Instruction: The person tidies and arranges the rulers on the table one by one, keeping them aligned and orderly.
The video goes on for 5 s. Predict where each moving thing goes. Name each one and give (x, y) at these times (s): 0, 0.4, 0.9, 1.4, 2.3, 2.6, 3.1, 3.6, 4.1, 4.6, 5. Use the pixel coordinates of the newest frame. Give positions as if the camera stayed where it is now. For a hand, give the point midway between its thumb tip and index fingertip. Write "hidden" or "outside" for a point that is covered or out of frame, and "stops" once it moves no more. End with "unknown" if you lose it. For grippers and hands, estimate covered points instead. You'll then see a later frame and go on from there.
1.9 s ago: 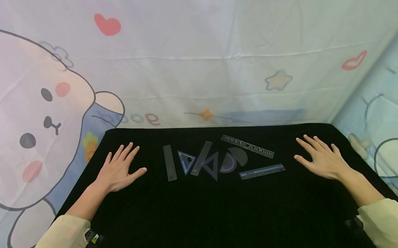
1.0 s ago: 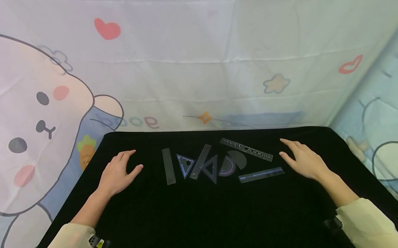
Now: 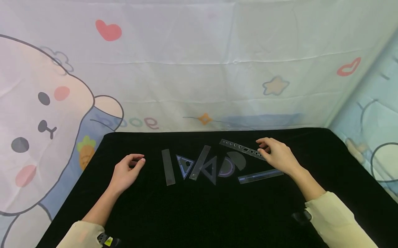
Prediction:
left hand: (146, 156) (147, 157) (148, 159) (154, 160) (159, 160) (161, 161) (162, 160) (162, 160) (163, 160) (166, 163) (167, 164)
right hand: (252, 145) (240, 144) (226, 148) (211, 150) (187, 161) (179, 163) (174, 166) stops

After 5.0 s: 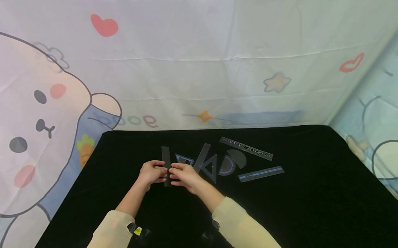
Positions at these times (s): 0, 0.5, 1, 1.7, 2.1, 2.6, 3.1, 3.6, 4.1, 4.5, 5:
plain clear ruler: (166, 166) (166, 168) (166, 175) (161, 185) (153, 191) (145, 194) (137, 197) (124, 202) (117, 205) (113, 207) (110, 209)
left hand: (166, 163) (165, 165) (164, 172) (159, 181) (152, 186) (143, 190) (135, 193) (123, 199) (116, 202) (112, 204) (109, 205)
right hand: (172, 164) (175, 161) (175, 159) (171, 160) (164, 165) (158, 167) (151, 171) (139, 175) (132, 179) (126, 183) (121, 188)

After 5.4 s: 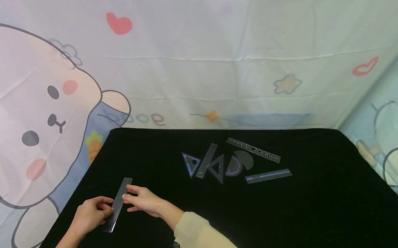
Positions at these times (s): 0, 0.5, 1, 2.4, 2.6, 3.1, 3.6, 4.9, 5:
left hand: (116, 202) (117, 201) (124, 191) (166, 169) (171, 167) (181, 161) (192, 157) (204, 154) (204, 154)
right hand: (128, 187) (131, 185) (139, 183) (182, 168) (191, 161) (205, 155) (210, 154) stops

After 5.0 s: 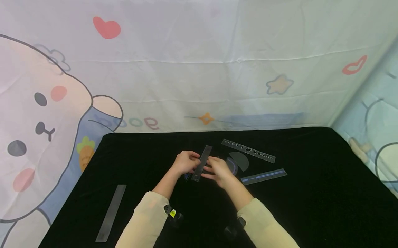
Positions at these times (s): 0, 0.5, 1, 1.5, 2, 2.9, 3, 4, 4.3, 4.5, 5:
clear ruler with printed pattern: (202, 163) (201, 164) (201, 163) (201, 165) (198, 170) (190, 182) (188, 184) (168, 195) (163, 197) (160, 198) (149, 202)
left hand: (199, 156) (199, 158) (198, 157) (198, 158) (196, 163) (189, 174) (186, 175) (167, 187) (162, 190) (160, 191) (149, 195)
right hand: (207, 156) (207, 156) (207, 156) (206, 155) (205, 153) (197, 159) (194, 161) (176, 170) (172, 171) (169, 172) (161, 175)

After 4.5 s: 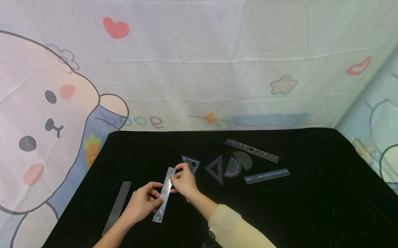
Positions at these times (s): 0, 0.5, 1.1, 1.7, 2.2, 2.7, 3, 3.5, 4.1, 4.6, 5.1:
clear ruler with printed pattern: (165, 194) (154, 199) (143, 203) (136, 204) (135, 206) (132, 207) (131, 207) (130, 208) (130, 208) (136, 205) (136, 205)
left hand: (164, 188) (154, 192) (145, 196) (138, 199) (136, 200) (133, 201) (133, 202) (133, 203) (133, 203) (133, 199) (143, 190)
right hand: (174, 169) (165, 172) (157, 176) (149, 178) (147, 179) (145, 181) (144, 182) (143, 183) (143, 183) (145, 185) (157, 184)

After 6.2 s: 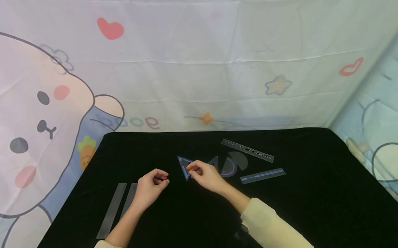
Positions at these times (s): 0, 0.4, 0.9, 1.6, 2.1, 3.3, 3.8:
left hand: (168, 175) (177, 166) (189, 156) (203, 146) (212, 143) (221, 140) (221, 141)
right hand: (188, 168) (201, 161) (215, 157) (237, 149) (255, 146) (268, 149) (269, 149)

